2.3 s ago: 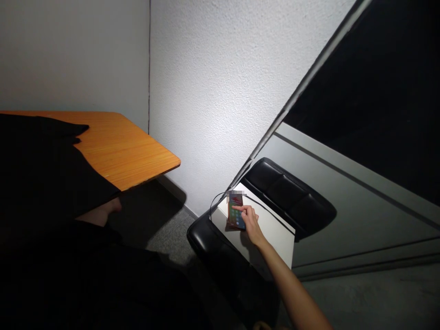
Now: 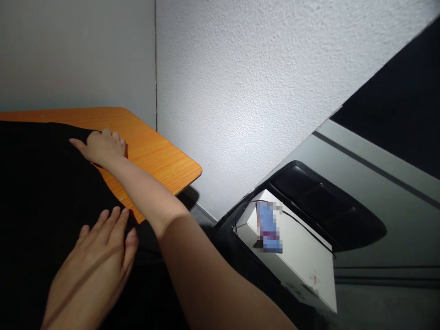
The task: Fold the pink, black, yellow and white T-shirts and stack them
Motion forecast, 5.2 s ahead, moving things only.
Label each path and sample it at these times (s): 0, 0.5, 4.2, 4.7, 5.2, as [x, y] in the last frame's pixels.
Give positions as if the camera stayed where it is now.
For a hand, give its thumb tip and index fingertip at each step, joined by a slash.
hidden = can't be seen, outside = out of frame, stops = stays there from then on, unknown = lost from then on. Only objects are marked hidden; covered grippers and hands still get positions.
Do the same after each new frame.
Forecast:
black T-shirt: [47, 194] [22, 202] hidden hidden hidden
left hand: [133, 237]/[127, 213] [127, 231]/[126, 232] unknown
right hand: [66, 139]/[98, 138] [72, 131]/[107, 131] unknown

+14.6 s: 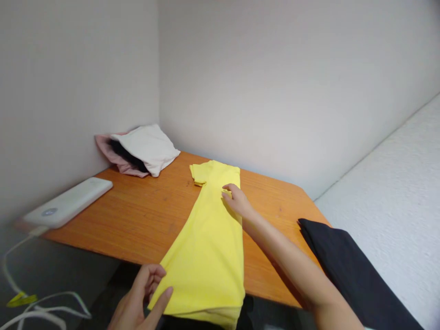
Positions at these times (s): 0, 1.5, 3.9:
yellow T-shirt: [210, 238] [212, 245] [213, 216]
right hand: [225, 194]/[223, 190] outside [204, 188]/[213, 175]

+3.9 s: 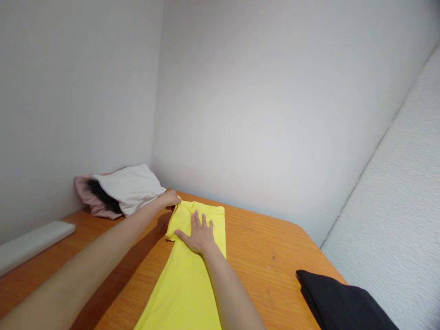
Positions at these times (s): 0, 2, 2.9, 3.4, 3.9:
yellow T-shirt: [189, 270] [187, 314] outside outside [192, 323]
left hand: [186, 201]/[182, 202] [208, 230]/[210, 219] outside unknown
right hand: [177, 231]/[193, 214] [187, 238]/[197, 218] outside outside [226, 304]/[241, 321]

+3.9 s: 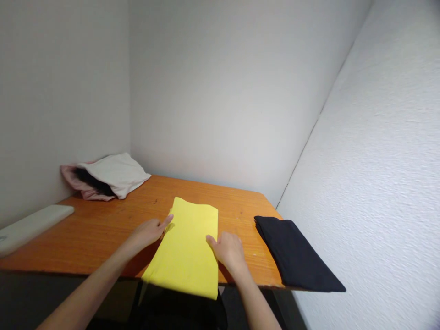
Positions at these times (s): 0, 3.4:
white T-shirt: [118, 173] [165, 212]
left hand: [174, 219]/[163, 231] [150, 216]/[146, 222]

